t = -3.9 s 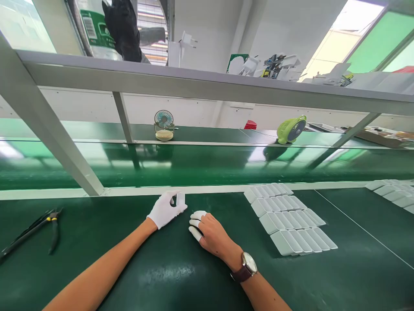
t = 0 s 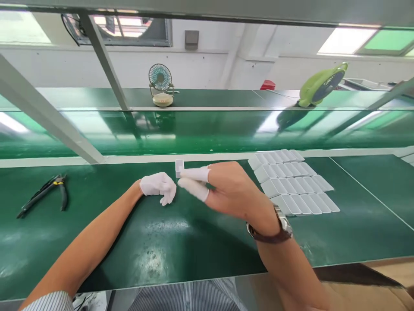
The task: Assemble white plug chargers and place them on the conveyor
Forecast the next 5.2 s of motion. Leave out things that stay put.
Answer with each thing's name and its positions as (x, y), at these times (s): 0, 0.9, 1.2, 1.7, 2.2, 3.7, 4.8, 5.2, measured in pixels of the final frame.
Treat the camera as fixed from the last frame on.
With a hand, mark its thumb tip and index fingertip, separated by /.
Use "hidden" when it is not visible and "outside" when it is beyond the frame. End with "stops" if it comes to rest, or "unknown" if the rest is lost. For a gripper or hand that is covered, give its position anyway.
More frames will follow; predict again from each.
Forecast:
left hand: (174, 182)/(170, 188) (179, 212)/(190, 216) (178, 212)/(191, 215) (184, 207)/(196, 210) (182, 207)/(198, 206) (184, 203)/(199, 204) (183, 187)/(196, 185) (181, 186)/(196, 180)
right hand: (184, 180)/(183, 180) (190, 199)/(189, 192) (198, 175)/(198, 166) (190, 190)/(189, 188) (191, 190)/(189, 192) (191, 192)/(186, 191) (194, 184)/(187, 181) (197, 181)/(191, 174)

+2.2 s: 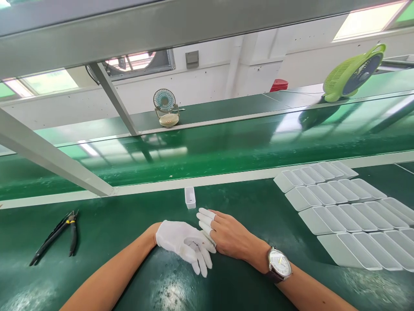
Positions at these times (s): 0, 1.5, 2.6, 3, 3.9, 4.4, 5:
left hand: (194, 261)/(216, 252) (196, 256)/(216, 250) (194, 231)/(210, 223) (192, 229)/(209, 216) (192, 227)/(211, 217) (191, 228)/(209, 219) (189, 245)/(190, 253)
right hand: (206, 228)/(204, 229) (206, 230)/(199, 228) (208, 220)/(199, 218) (211, 217)/(203, 209) (208, 220)/(203, 213) (206, 218)/(201, 214) (210, 214)/(202, 210)

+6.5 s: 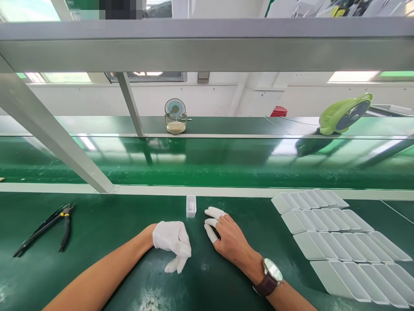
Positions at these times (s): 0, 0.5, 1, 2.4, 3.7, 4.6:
left hand: (190, 252)/(180, 269) (191, 262)/(188, 277) (188, 258)/(200, 269) (197, 255)/(205, 256) (186, 214)/(177, 221) (177, 199)/(174, 204)
right hand: (209, 222)/(205, 223) (211, 221)/(206, 223) (212, 222)/(206, 222) (208, 225)/(204, 220) (207, 226)/(204, 221) (209, 222)/(204, 214)

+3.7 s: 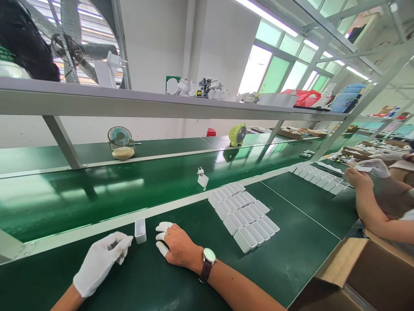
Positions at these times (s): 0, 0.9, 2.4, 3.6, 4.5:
left hand: (133, 238)/(125, 250) (125, 227)/(122, 235) (121, 225)/(123, 235) (119, 225)/(122, 231) (126, 222)/(124, 214)
right hand: (158, 243)/(156, 239) (160, 238)/(155, 232) (184, 85)/(187, 84) (163, 224)/(157, 221) (162, 225)/(159, 223)

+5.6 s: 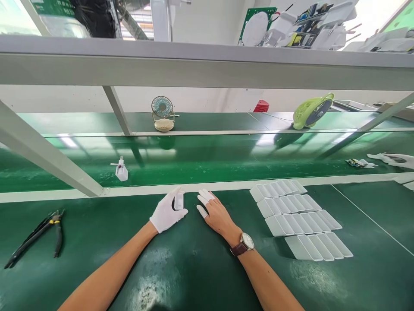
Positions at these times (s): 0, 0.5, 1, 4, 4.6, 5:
circuit board with white plug cap: (359, 162) (359, 162) (359, 162) (278, 153) (202, 216) (201, 206)
right hand: (201, 205)/(197, 193) (198, 206)/(197, 197) (200, 206)/(199, 195) (272, 155)/(273, 148) (208, 225)/(199, 209) (206, 215)/(200, 195)

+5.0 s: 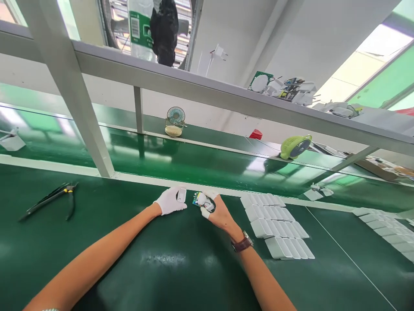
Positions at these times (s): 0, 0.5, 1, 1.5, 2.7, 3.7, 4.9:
white plastic charger shell: (182, 195) (175, 209) (175, 213) (175, 214) (175, 212) (173, 212) (173, 209)
circuit board with white plug cap: (201, 200) (181, 200) (180, 198) (174, 199) (179, 197) (187, 201) (180, 193)
left hand: (184, 206)/(184, 188) (177, 217)/(177, 196) (177, 216)/(179, 199) (176, 216)/(180, 201) (178, 209)/(183, 202) (177, 214)/(181, 204) (176, 203)/(174, 190)
right hand: (204, 208)/(201, 191) (194, 218)/(190, 203) (191, 220)/(189, 201) (190, 220)/(187, 202) (190, 219)/(187, 202) (190, 222)/(189, 203) (182, 216)/(175, 206)

